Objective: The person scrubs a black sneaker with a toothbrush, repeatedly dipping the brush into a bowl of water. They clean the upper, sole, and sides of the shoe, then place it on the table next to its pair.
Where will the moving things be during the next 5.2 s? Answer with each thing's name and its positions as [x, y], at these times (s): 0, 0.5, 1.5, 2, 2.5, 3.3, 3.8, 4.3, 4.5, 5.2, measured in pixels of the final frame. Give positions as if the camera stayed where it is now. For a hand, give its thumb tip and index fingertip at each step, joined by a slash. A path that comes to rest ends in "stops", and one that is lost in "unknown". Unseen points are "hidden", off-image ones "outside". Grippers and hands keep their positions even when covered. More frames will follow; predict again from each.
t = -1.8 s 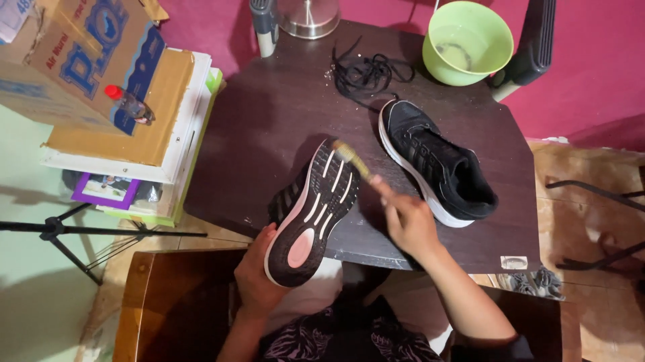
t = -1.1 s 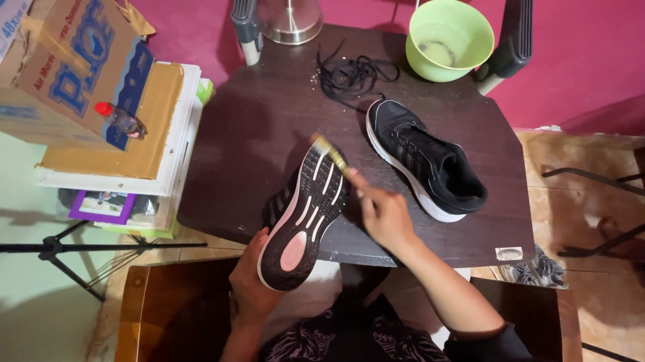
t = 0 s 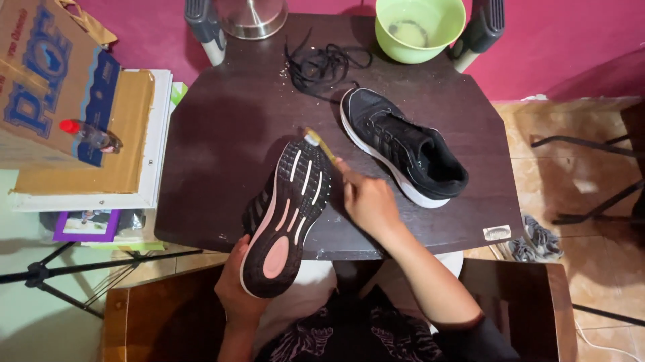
yellow toothbrush: [332, 157] [353, 174] [330, 184] [365, 167] [333, 184] [332, 197] [317, 210] [311, 204] [313, 185] [313, 202]
left hand: [275, 266]/[243, 247] [279, 267]/[242, 247] [278, 266]/[243, 246] [283, 270]/[242, 247] [282, 268]/[242, 247] [283, 272]/[236, 242] [275, 267]/[238, 244] [282, 270]/[243, 245] [314, 281]/[254, 249] [294, 270]/[261, 255]
right hand: [353, 186]/[335, 160] [372, 203]/[358, 178] [358, 208]/[359, 219] [386, 198]/[375, 175] [359, 213]/[344, 192] [360, 224]/[345, 204] [347, 249]/[329, 216] [337, 249]/[323, 211] [335, 226]/[321, 193] [339, 253]/[323, 207]

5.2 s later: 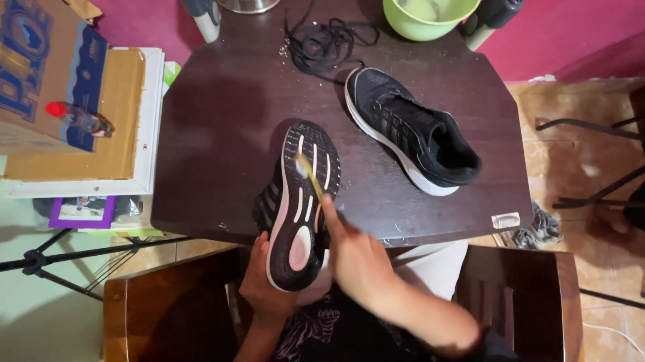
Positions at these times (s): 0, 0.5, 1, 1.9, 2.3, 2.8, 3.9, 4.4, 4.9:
black sneaker with white sole: [298, 206] [298, 205] [298, 206] [297, 205] [297, 205] [295, 205] [226, 191] [232, 204] [311, 182]
yellow toothbrush: [319, 190] [312, 175] [310, 190] [307, 184] [307, 192] [309, 182] [410, 191] [435, 200] [479, 186]
left hand: [299, 261]/[264, 246] [295, 257]/[267, 244] [288, 258]/[267, 246] [317, 272]/[268, 246] [288, 254]/[269, 246] [292, 255]/[269, 246] [186, 260]/[219, 230] [225, 280]/[174, 245] [302, 235]/[334, 229]
right hand: [346, 244]/[329, 195] [308, 228]/[319, 186] [330, 253]/[320, 205] [320, 245]/[314, 197] [323, 253]/[315, 206] [318, 236]/[317, 196] [418, 230]/[418, 200] [436, 238]/[440, 208] [473, 231]/[482, 200]

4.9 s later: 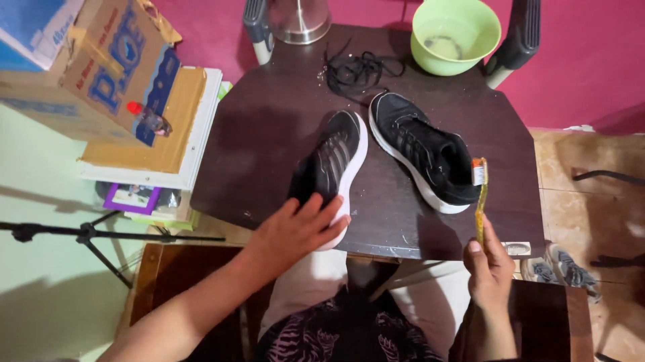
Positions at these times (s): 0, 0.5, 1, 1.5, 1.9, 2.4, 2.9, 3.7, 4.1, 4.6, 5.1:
black sneaker with white sole: [328, 179] [342, 190] stops
yellow toothbrush: [482, 202] [578, 126] [477, 43] [478, 40] [486, 31] [487, 33] [496, 24] [491, 29] [488, 34] [499, 17] [498, 34]
left hand: [313, 221]/[342, 218] [344, 282]/[364, 266] [306, 237]/[309, 224] [315, 250]/[316, 235] [362, 253]/[351, 208] [354, 250]/[358, 213] [351, 247]/[361, 213] [350, 250]/[360, 216] [347, 251]/[363, 218] [370, 256]/[370, 210] [338, 222]/[348, 188]
right hand: [474, 244]/[484, 216] [577, 169]/[572, 134] [490, 59]/[480, 41] [492, 53]/[481, 49] [494, 59]/[490, 34] [493, 65]/[491, 36] [500, 60]/[501, 34] [493, 65]/[496, 36] [494, 71]/[493, 40] [496, 63]/[503, 30] [497, 71]/[497, 41]

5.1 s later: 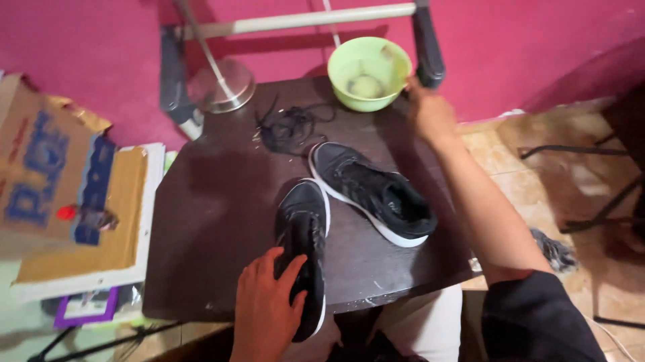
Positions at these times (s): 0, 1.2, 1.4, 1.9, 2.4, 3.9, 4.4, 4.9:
black sneaker with white sole: [301, 256] [301, 256] [301, 256] [301, 255] [304, 255] [292, 253] [271, 260] [266, 268]
yellow toothbrush: [403, 71] [397, 78] [393, 79] [396, 60] [405, 57] [395, 73] [402, 63] [394, 81]
left hand: [302, 294]/[302, 257] [338, 280]/[315, 242] [332, 281]/[310, 238] [328, 280]/[312, 238] [327, 279]/[318, 245] [309, 278]/[289, 243] [273, 296]/[263, 248] [295, 274]/[269, 231]

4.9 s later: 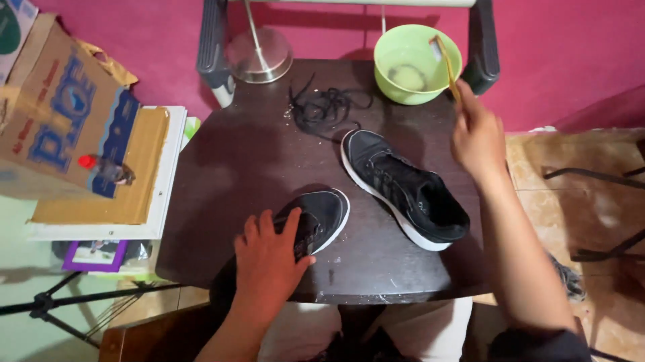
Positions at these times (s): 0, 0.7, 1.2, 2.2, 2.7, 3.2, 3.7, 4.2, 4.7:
black sneaker with white sole: [282, 248] [281, 248] [272, 238] [262, 236] [256, 238] [247, 238] [248, 242] [242, 240] [237, 243]
yellow toothbrush: [450, 74] [370, 221] [360, 214] [341, 225] [329, 230] [273, 263] [260, 270] [263, 273] [246, 279]
left hand: [312, 259]/[293, 212] [303, 250]/[292, 213] [284, 232]/[280, 207] [262, 211]/[279, 197] [258, 194]/[261, 214] [200, 267]/[172, 227] [175, 276]/[187, 240] [146, 298]/[185, 237] [147, 307]/[182, 238]
right hand: [462, 106]/[457, 81] [381, 265]/[379, 236] [383, 251]/[368, 229] [372, 269]/[352, 245] [354, 273]/[339, 248] [308, 296]/[286, 282] [301, 303]/[272, 290] [305, 299]/[274, 292] [296, 303]/[259, 296]

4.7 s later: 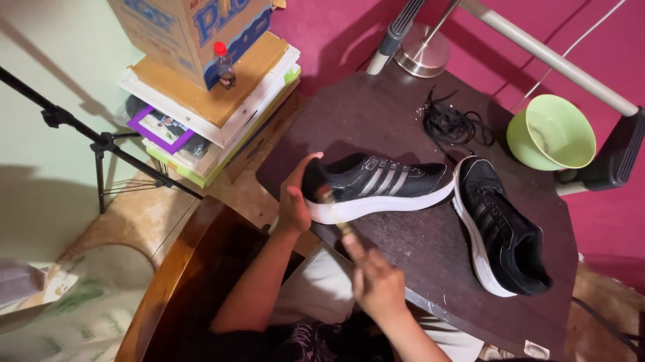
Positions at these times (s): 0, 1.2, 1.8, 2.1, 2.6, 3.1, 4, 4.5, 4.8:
black sneaker with white sole: [376, 187] [371, 191] [356, 181] [350, 178] [361, 182] [357, 186] [380, 213] [396, 252] [387, 255]
yellow toothbrush: [340, 221] [437, 219] [439, 217] [441, 218] [466, 207] [455, 208] [491, 233] [420, 254] [451, 250]
left hand: [287, 193]/[318, 157] [320, 186]/[320, 171] [306, 172]/[310, 165] [297, 171]/[302, 180] [313, 175]/[314, 165] [304, 180]/[307, 172] [345, 261]/[329, 201] [361, 315]/[371, 302] [351, 298]/[358, 305]
right hand: [366, 266]/[351, 241] [437, 267]/[443, 240] [443, 262]/[448, 236] [442, 265]/[448, 236] [459, 250]/[469, 221] [451, 254]/[459, 226] [487, 286]/[482, 258] [432, 311]/[432, 278] [455, 303]/[458, 267]

